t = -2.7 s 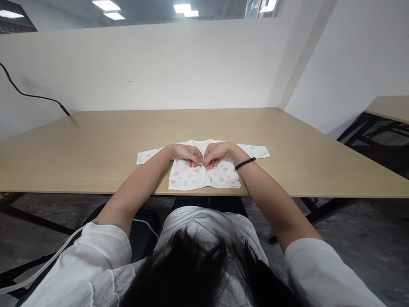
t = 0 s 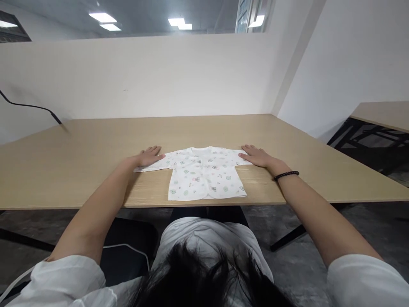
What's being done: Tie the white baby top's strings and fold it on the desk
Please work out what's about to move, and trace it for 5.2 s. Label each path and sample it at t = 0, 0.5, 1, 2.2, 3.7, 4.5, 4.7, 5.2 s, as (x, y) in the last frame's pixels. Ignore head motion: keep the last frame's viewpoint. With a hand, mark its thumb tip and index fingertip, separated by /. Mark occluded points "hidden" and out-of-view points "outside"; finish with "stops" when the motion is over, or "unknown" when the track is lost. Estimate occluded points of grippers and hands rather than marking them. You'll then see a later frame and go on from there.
white patterned baby top: (204, 173) (206, 173) (200, 166) (202, 173) (201, 168) (201, 172) stops
left hand: (164, 155)/(161, 148) (177, 159)/(175, 157) (162, 149)/(165, 151) (152, 185)/(149, 179) (221, 191)/(233, 179) (179, 193)/(178, 182) (175, 200)/(171, 188) (186, 209)/(181, 183)
right hand: (239, 155)/(240, 148) (231, 154)/(231, 153) (246, 145)/(242, 149) (271, 176)/(283, 171) (219, 185)/(215, 173) (214, 174)/(212, 170) (207, 183)/(208, 180) (209, 203)/(209, 180)

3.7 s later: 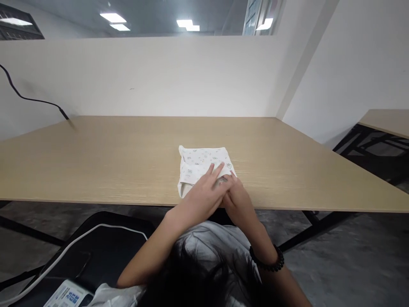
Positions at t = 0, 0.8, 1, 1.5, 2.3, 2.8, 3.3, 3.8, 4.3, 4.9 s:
white patterned baby top: (203, 169) (203, 173) (202, 174) (202, 175) (208, 193) (209, 169) (209, 172) (210, 173) (210, 177) (207, 176)
left hand: (222, 193)/(236, 181) (180, 193)/(180, 181) (177, 199)/(172, 187) (187, 209)/(183, 183) (170, 202)/(185, 201) (185, 165)/(175, 153) (185, 173)/(186, 167) (193, 179)/(188, 164) (200, 184)/(188, 165) (178, 168)/(174, 167)
right hand: (221, 186)/(217, 175) (216, 175)/(214, 171) (209, 184)/(210, 180) (210, 204)/(211, 181) (246, 203)/(240, 205) (235, 168)/(237, 168) (240, 179)/(236, 174) (232, 183)/(235, 172) (226, 184)/(233, 172) (226, 179)/(236, 167)

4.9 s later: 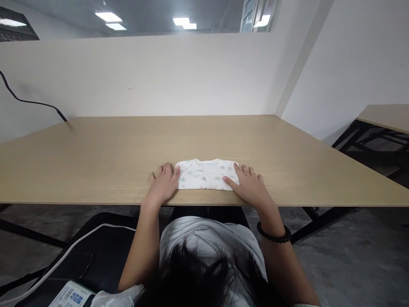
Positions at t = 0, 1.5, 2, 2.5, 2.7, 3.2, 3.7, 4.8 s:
left hand: (178, 168)/(174, 167) (181, 166)/(181, 158) (183, 171)/(184, 163) stops
right hand: (225, 177)/(235, 165) (228, 174)/(234, 160) (238, 163)/(233, 160) (235, 168)/(234, 164) (235, 164)/(235, 162) (234, 165)/(236, 166) (234, 163)/(235, 163) (234, 164)/(243, 167)

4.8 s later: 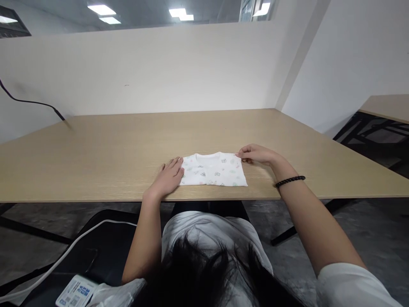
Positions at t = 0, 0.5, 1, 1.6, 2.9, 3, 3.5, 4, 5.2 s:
right hand: (234, 158)/(243, 162) (235, 156)/(241, 151) (234, 161)/(238, 152) (236, 159)/(238, 146) (226, 157)/(224, 143) (228, 152)/(227, 134) (223, 174)/(227, 162) (245, 177)/(247, 178) (245, 178)/(246, 177)

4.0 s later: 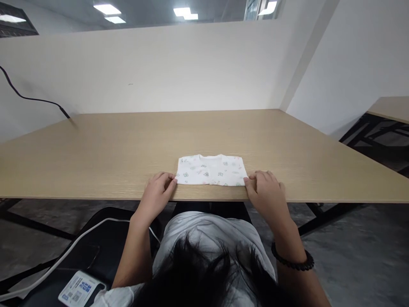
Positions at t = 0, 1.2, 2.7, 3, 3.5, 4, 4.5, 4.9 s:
white patterned baby top: (211, 170) (212, 171) (210, 173) (212, 188) (213, 242) (216, 252) stops
left hand: (176, 179)/(176, 182) (178, 181)/(186, 176) (191, 204)/(193, 182) (178, 203)/(189, 202) (179, 263)/(195, 243) (187, 227)/(177, 212) (203, 240)/(188, 219) (204, 244)/(191, 223)
right hand: (247, 178)/(250, 180) (248, 180)/(249, 179) (228, 207)/(222, 179) (248, 202)/(231, 199) (255, 271)/(240, 254) (244, 246)/(248, 228) (246, 249)/(251, 230) (242, 253)/(251, 236)

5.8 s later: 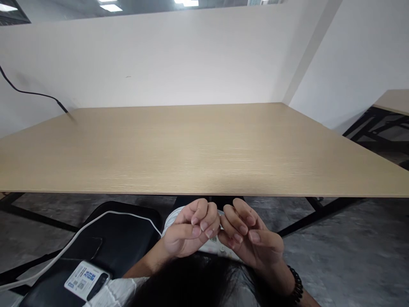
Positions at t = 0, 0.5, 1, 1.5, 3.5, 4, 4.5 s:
left hand: (203, 235)/(191, 225) (216, 225)/(203, 224) (220, 222)/(208, 226) (200, 240)/(188, 217) unknown
right hand: (252, 242)/(251, 226) (227, 224)/(241, 227) (223, 223)/(236, 226) (243, 236)/(255, 225) (229, 239)/(227, 214) (229, 239)/(226, 216) (234, 233)/(239, 231)

